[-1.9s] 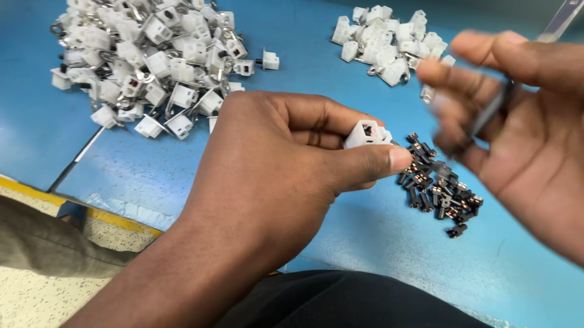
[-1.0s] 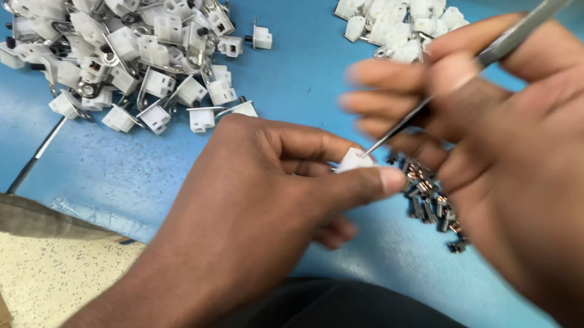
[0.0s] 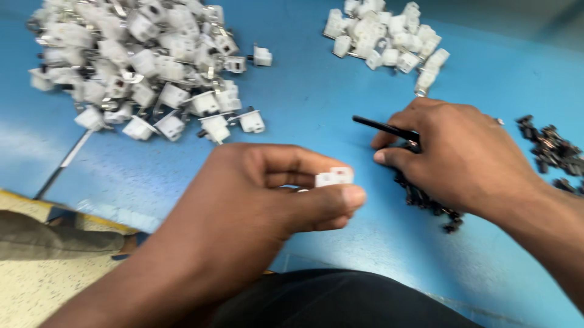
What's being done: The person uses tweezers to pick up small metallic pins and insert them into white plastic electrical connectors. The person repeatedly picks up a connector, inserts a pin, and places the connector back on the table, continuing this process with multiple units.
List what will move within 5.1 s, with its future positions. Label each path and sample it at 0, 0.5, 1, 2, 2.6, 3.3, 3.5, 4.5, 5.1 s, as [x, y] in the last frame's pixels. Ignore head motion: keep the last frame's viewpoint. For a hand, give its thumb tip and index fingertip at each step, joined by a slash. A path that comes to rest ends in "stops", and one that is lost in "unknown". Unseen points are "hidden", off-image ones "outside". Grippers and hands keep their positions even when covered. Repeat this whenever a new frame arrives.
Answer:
metal tweezers: [391, 130] [408, 109] [484, 91] [438, 61] [439, 101] [537, 89] [504, 91] [463, 77] [415, 58]
white plastic connector: [334, 179] [349, 185] [364, 182] [206, 105] hidden hidden hidden hidden hidden
white plastic connector: [425, 81] [425, 81] [429, 79] [434, 77] [333, 157] [383, 162] [373, 153] [372, 161] [198, 74]
black pin with copper contacts: hidden hidden hidden hidden hidden [410, 118] [389, 141] hidden hidden
left hand: [349, 191]/[343, 185] [382, 212]/[361, 195] [394, 211]/[377, 198] [217, 117]/[212, 88] [360, 166]/[356, 175] [418, 188]/[398, 196] [410, 182]/[390, 194] [397, 185]/[376, 187] [216, 105]/[209, 56]
right hand: [380, 157]/[387, 147] [400, 156]/[393, 156] [465, 67]/[451, 63] [423, 84]/[447, 72] [402, 133]/[420, 135] [434, 94]/[433, 81] [411, 123]/[411, 110] [444, 75]/[423, 70] [410, 69]/[428, 64]

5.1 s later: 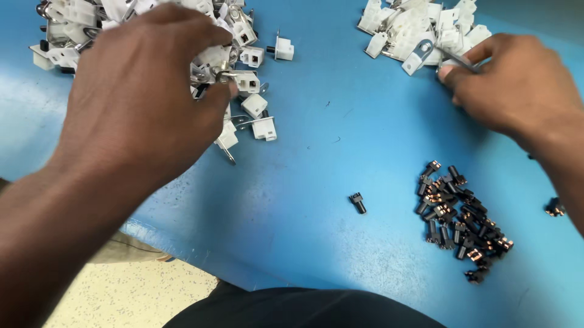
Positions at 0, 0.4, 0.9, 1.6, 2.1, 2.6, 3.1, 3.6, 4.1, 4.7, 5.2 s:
metal tweezers: [458, 60] [438, 168] [469, 96] [581, 110] [542, 112] [525, 86] [487, 130] [558, 205] outside outside [576, 95]
white plastic connector: hidden [378, 197] [372, 220] [382, 210] [391, 207] [328, 175] hidden hidden hidden hidden hidden
white plastic connector: hidden hidden hidden hidden hidden hidden hidden [378, 81] [420, 138] [409, 149] [429, 153]
black pin with copper contacts: hidden hidden [429, 141] [397, 209] [409, 205] hidden hidden hidden hidden hidden hidden
black pin with copper contacts: hidden hidden hidden hidden hidden hidden hidden [441, 206] [514, 122] [428, 145] [454, 150]
left hand: [228, 99]/[224, 43] [403, 229]/[392, 170] [410, 271]/[362, 250] [404, 257]/[372, 241] [424, 258]/[394, 238] [334, 194]/[325, 172] [339, 94]/[344, 57] [365, 87]/[368, 68] [435, 160]/[416, 144] [432, 171]/[412, 162] [457, 185]/[429, 173]
right hand: [450, 72]/[472, 68] [423, 175]/[423, 197] [430, 133]/[439, 126] [471, 165]/[444, 160] outside/[574, 59] [476, 98]/[466, 79] [425, 164]/[427, 169] [473, 209]/[465, 207] [544, 115]/[522, 109] [526, 107]/[508, 106] outside/[546, 31]

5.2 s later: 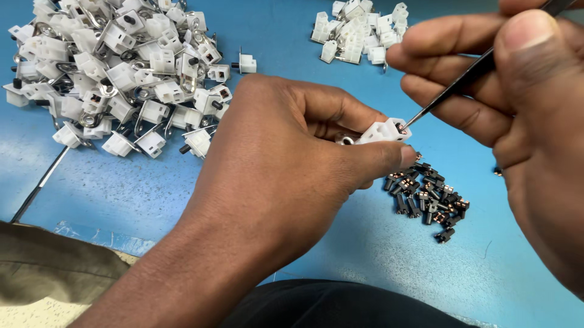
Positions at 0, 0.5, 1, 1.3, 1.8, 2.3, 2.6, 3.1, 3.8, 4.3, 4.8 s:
metal tweezers: [479, 68] [422, 49] [413, 131] [437, 157] [500, 102] [544, 146] [518, 160] [450, 100] [454, 44] [417, 137] [428, 139]
white plastic connector: [381, 134] [207, 52] hidden hidden hidden hidden hidden hidden hidden hidden hidden
white plastic connector: hidden hidden [348, 148] [339, 169] [370, 160] [377, 158] [377, 169] [378, 166] [158, 74] hidden hidden
white plastic connector: [423, 65] [423, 65] [423, 65] [423, 65] [423, 65] [423, 65] [423, 65] [428, 67] [432, 70] [331, 187] [344, 170]
black pin with copper contacts: hidden hidden hidden hidden hidden [388, 141] [378, 163] [383, 159] hidden hidden hidden
left hand: [407, 156]/[386, 152] [222, 71]/[220, 45] [329, 150]/[324, 132] [363, 186]/[353, 189] [402, 190]/[380, 189] [404, 194]/[388, 188] [403, 197]/[389, 190] [403, 201]/[384, 202] [175, 95]/[141, 65] [353, 204]/[346, 198] [372, 197]/[345, 170]
right hand: [522, 9]/[449, 23] [411, 67]/[418, 60] [392, 159]/[393, 167] [406, 179]/[403, 158] [415, 133]/[406, 118] [401, 117]/[400, 103] [478, 102]/[458, 103] [471, 43]/[417, 33] [427, 65]/[446, 71] [396, 165]/[399, 174] [409, 163]/[409, 158]

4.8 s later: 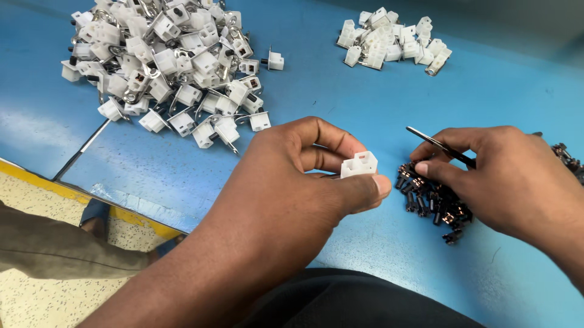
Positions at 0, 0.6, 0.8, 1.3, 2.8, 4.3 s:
metal tweezers: [444, 149] [490, 95] [467, 144] [488, 85] [430, 89] [471, 127]
white plastic connector: [359, 166] [387, 162] [376, 151] [378, 167] [315, 60] [315, 60]
white plastic connector: hidden hidden hidden hidden [373, 130] [361, 165]
black pin with copper contacts: hidden [403, 145] [400, 150] [392, 164] hidden hidden
left hand: [384, 190]/[360, 166] [403, 184]/[382, 175] [401, 170]/[384, 168] [401, 189]/[381, 175] [357, 148]/[335, 116] [386, 183]/[380, 175]
right hand: [423, 171]/[424, 167] [422, 137]/[421, 128] [403, 148]/[408, 140] [507, 70]/[482, 68] [391, 136]/[397, 136] [402, 178]/[408, 157]

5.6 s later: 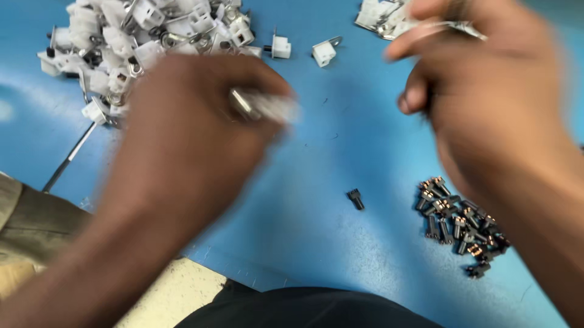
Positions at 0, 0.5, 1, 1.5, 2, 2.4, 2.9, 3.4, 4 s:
metal tweezers: [452, 29] [433, 51] [440, 158] [476, 154] outside [451, 189] [553, 89] [531, 83] [407, 30]
white plastic connector: hidden [378, 33] [274, 12] [371, 200] [419, 185] [387, 180] [412, 171] [411, 170] [188, 20]
black pin with copper contacts: hidden hidden hidden hidden [468, 117] [447, 136] [417, 163] [411, 161] hidden
left hand: [278, 128]/[278, 101] [285, 87]/[279, 38] [288, 13]/[288, 19] [379, 226]/[374, 205] [435, 207]/[428, 201] [417, 201]/[414, 192] [416, 198]/[405, 196] [419, 190]/[412, 192] [201, 41]/[180, 23]
right hand: [408, 46]/[393, 44] [411, 48]/[406, 74] [425, 183]/[427, 181] [455, 182]/[455, 168] [490, 122]/[468, 102] [453, 173]/[445, 153] [567, 67]/[542, 52] [508, 90]/[485, 74] [408, 42]/[426, 21]

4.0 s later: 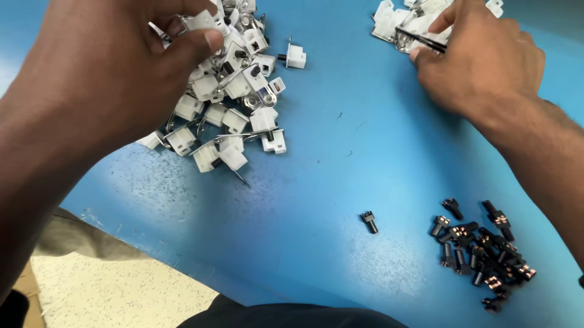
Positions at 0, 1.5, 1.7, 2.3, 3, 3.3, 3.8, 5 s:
metal tweezers: [423, 40] [519, 127] outside [538, 113] [456, 120] outside outside outside
white plastic connector: hidden [381, 183] [401, 184] [393, 196] [353, 125] [333, 91] stops
white plastic connector: hidden hidden hidden hidden [435, 151] [418, 199] [415, 203] [429, 206]
black pin with copper contacts: hidden [398, 185] [423, 186] hidden hidden hidden hidden hidden
black pin with copper contacts: hidden hidden hidden hidden hidden [556, 158] [485, 145] [452, 206]
left hand: [212, 47]/[192, 27] [414, 216]/[387, 193] [437, 223]/[404, 195] [406, 218]/[393, 206] [406, 174]/[392, 99] [409, 226]/[419, 182] [443, 245]/[427, 216] [456, 250]/[441, 222]
right hand: [424, 53]/[444, 32] [479, 142]/[452, 132] outside [578, 118]/[554, 103] [462, 164]/[454, 168] [546, 157]/[560, 170] [527, 159]/[504, 129] outside

